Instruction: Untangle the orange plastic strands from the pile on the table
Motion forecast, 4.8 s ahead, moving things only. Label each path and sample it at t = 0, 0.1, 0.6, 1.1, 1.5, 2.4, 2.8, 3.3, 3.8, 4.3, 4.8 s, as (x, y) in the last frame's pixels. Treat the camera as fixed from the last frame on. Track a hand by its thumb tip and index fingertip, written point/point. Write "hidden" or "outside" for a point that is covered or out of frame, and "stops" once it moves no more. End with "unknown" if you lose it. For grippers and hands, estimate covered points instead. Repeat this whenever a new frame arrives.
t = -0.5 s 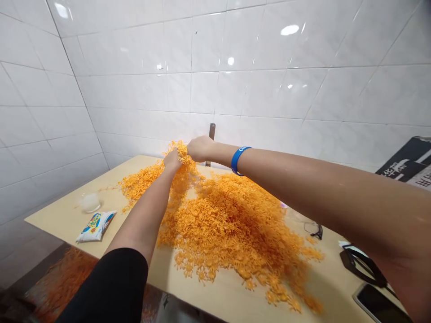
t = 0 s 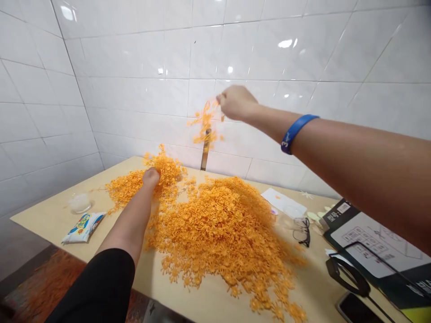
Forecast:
orange plastic sprig: (207, 123) (222, 104) (254, 143) (286, 196) (282, 207) (240, 172) (227, 156) (232, 158) (265, 180) (278, 181) (267, 203)
orange plastic sprig: hidden hidden hidden hidden hidden (272, 224) (241, 195) hidden hidden hidden hidden
tangled bunch of orange plastic strands: (145, 179) (145, 182) (153, 182) stops
left hand: (161, 173)/(157, 172) (161, 175)/(157, 174) (183, 171)/(175, 152) (284, 218)/(308, 146) (287, 192)/(301, 186) (261, 144)/(258, 157) (236, 126)/(227, 133) (240, 135)/(244, 137) (274, 156)/(278, 155) (283, 147)/(285, 152) (248, 134)/(254, 144)
right hand: (217, 102)/(220, 112) (229, 80)/(232, 94) (261, 110)/(266, 128) (308, 184)/(289, 194) (308, 196)/(296, 221) (294, 195)/(296, 219) (252, 174)/(253, 186) (247, 185)/(235, 166) (264, 168)/(250, 157) (292, 160)/(276, 188) (282, 168)/(278, 199)

